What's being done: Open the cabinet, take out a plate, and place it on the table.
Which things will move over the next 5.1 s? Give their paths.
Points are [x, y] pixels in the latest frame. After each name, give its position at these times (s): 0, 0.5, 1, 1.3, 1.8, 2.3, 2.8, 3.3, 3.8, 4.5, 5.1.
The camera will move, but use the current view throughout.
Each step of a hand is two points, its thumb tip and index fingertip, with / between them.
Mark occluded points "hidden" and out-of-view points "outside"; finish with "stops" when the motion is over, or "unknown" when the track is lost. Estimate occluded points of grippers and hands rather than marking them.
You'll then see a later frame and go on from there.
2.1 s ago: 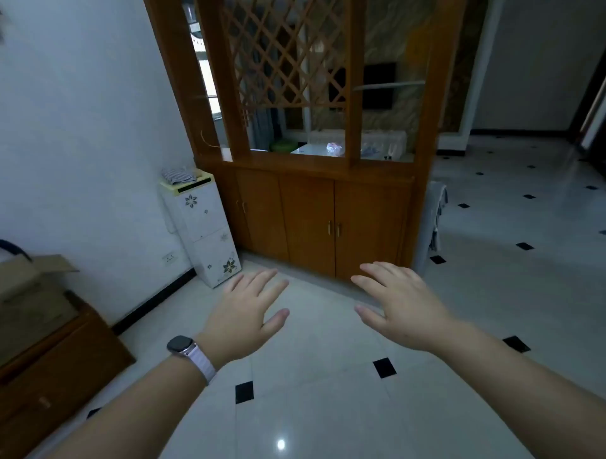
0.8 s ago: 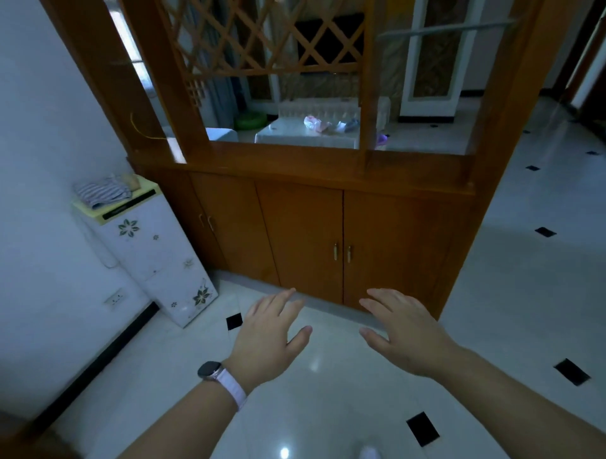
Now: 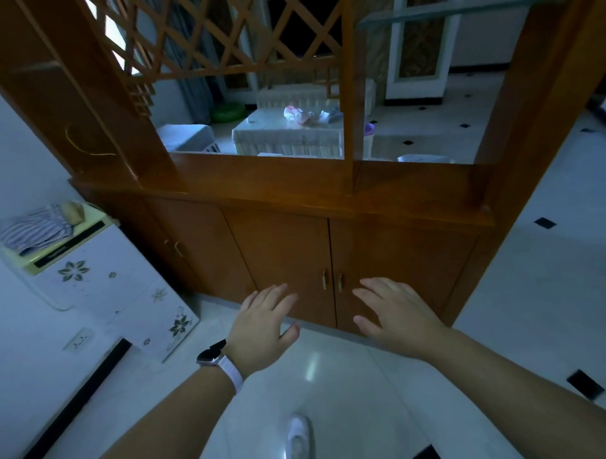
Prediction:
wooden cabinet door: [287, 265] [287, 265] [287, 265] [287, 265] [287, 265] [278, 256] [281, 265] [267, 276] [246, 283] [247, 271] [240, 273]
wooden cabinet door: [398, 270] [398, 270] [398, 270] [398, 270] [398, 270] [401, 271] [403, 280] [407, 298] [422, 318] [434, 320] [418, 304]
left hand: [296, 324]/[294, 301] [274, 280]/[277, 269] [310, 283]/[312, 275] [322, 284]/[321, 279] [328, 282]/[329, 276] [325, 287]/[325, 285] [311, 305]/[310, 307] [294, 330]/[289, 325] [267, 340]/[257, 334] [269, 322]/[250, 303] [232, 290]/[231, 278]
right hand: [356, 316]/[354, 289] [310, 271]/[320, 257] [334, 279]/[340, 275] [335, 283]/[342, 280] [333, 282]/[337, 282] [334, 286]/[337, 283] [336, 303]/[336, 303] [337, 335]/[342, 333] [348, 366]/[365, 363] [350, 354]/[368, 351] [355, 315]/[367, 306]

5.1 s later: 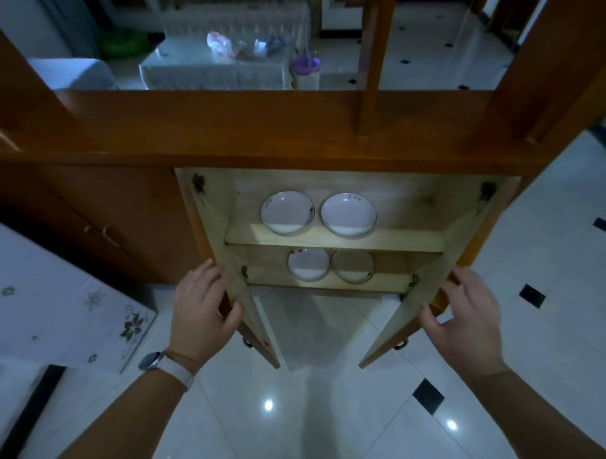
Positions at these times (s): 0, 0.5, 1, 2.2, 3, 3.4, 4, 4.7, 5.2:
wooden cabinet door: [223, 260] [216, 265] [178, 278] [180, 270] stops
wooden cabinet door: [445, 260] [453, 260] [472, 283] [492, 289] stops
left hand: [238, 297]/[231, 278] [212, 318]/[225, 306] [165, 336]/[161, 307] [187, 332]/[187, 302] [277, 267]/[273, 252] [293, 237]/[288, 227] [271, 228]/[267, 225] [267, 218]/[264, 218] [266, 213]/[266, 214]
right hand: [425, 300]/[437, 284] [448, 321]/[451, 328] [505, 358]/[510, 335] [461, 339]/[475, 309] [346, 259]/[350, 248] [331, 236]/[333, 227] [306, 225]/[311, 220] [301, 223]/[307, 220] [305, 220]/[308, 220]

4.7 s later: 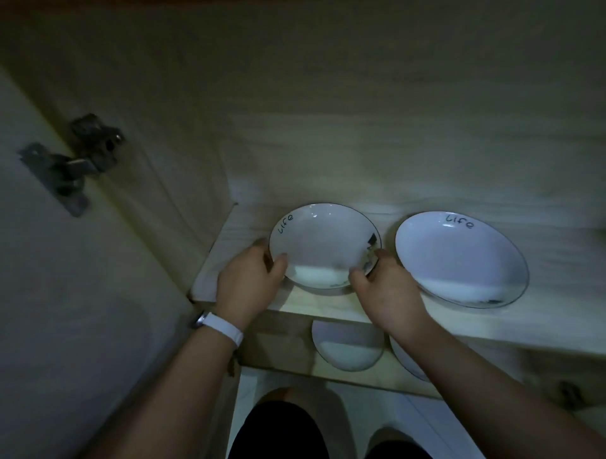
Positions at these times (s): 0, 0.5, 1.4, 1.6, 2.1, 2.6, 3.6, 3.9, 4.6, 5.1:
white plate with 'Life' print: [325, 246] [324, 247] [325, 239] [333, 247] [546, 339] hidden hidden hidden hidden hidden
left hand: [282, 252]/[275, 251] [279, 242]/[280, 244] [276, 245]/[286, 226] [277, 266]/[283, 241] [359, 368]/[361, 307] unknown
right hand: [355, 267]/[367, 262] [363, 261]/[367, 263] [371, 260]/[362, 257] [388, 272]/[378, 260] outside unknown

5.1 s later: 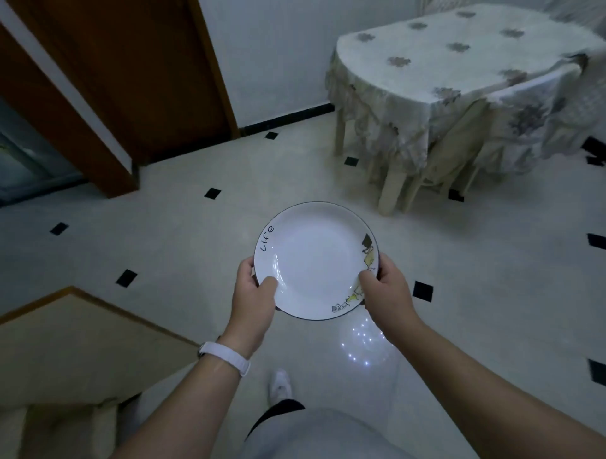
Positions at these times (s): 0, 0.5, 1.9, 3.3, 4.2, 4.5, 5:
white plate with 'Life' print: [316, 260] [348, 189] [494, 68] [497, 25] [471, 62] [469, 63] [474, 58]
left hand: [270, 283]/[270, 261] [309, 198]/[314, 181] [456, 78]/[468, 61] [471, 33]/[478, 21] [456, 69]/[451, 63] [457, 70]/[450, 65] [457, 53]/[449, 51]
right hand: [365, 279]/[353, 270] [383, 209]/[376, 197] [523, 82]/[523, 67] [519, 30]/[518, 22] [489, 64]/[486, 62] [488, 65]/[486, 64] [494, 52]/[490, 51]

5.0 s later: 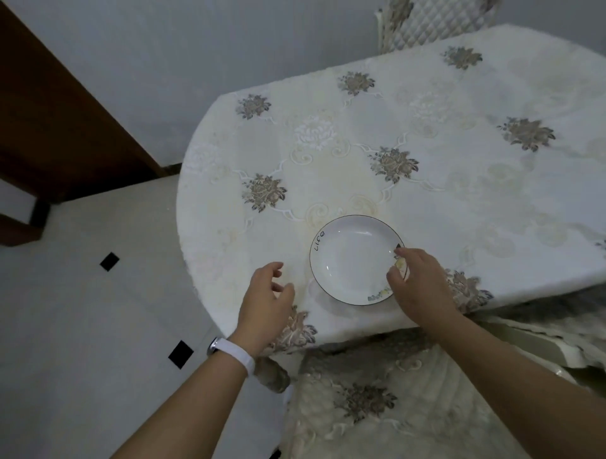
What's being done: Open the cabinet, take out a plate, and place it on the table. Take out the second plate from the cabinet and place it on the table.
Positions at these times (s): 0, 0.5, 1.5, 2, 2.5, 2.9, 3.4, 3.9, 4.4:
left hand: [289, 281]/[282, 262] [183, 368]/[182, 344] outside outside outside outside unknown
right hand: [393, 270]/[395, 254] [261, 314]/[258, 290] outside outside outside outside unknown

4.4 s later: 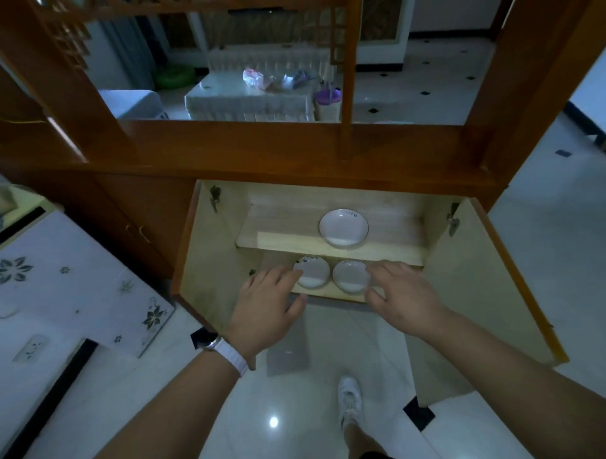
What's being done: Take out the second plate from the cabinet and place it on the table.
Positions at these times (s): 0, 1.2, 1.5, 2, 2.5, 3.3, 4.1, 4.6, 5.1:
white plate with 'Life' print: [344, 228] [344, 228] [344, 228] [343, 229] [344, 228] [336, 232] [335, 237] [366, 229] outside
left hand: [301, 296]/[297, 276] [322, 240]/[319, 233] [323, 237]/[321, 229] [325, 228]/[322, 227] [322, 228]/[322, 225] [315, 235]/[317, 224] [303, 239]/[309, 219] [324, 224]/[332, 199] [556, 331]/[595, 305]
right hand: [367, 288]/[366, 271] [345, 236]/[350, 232] [353, 239]/[357, 232] [362, 233]/[366, 234] [364, 233]/[361, 232] [358, 235]/[352, 228] [369, 248]/[361, 240] [413, 254]/[396, 234] outside

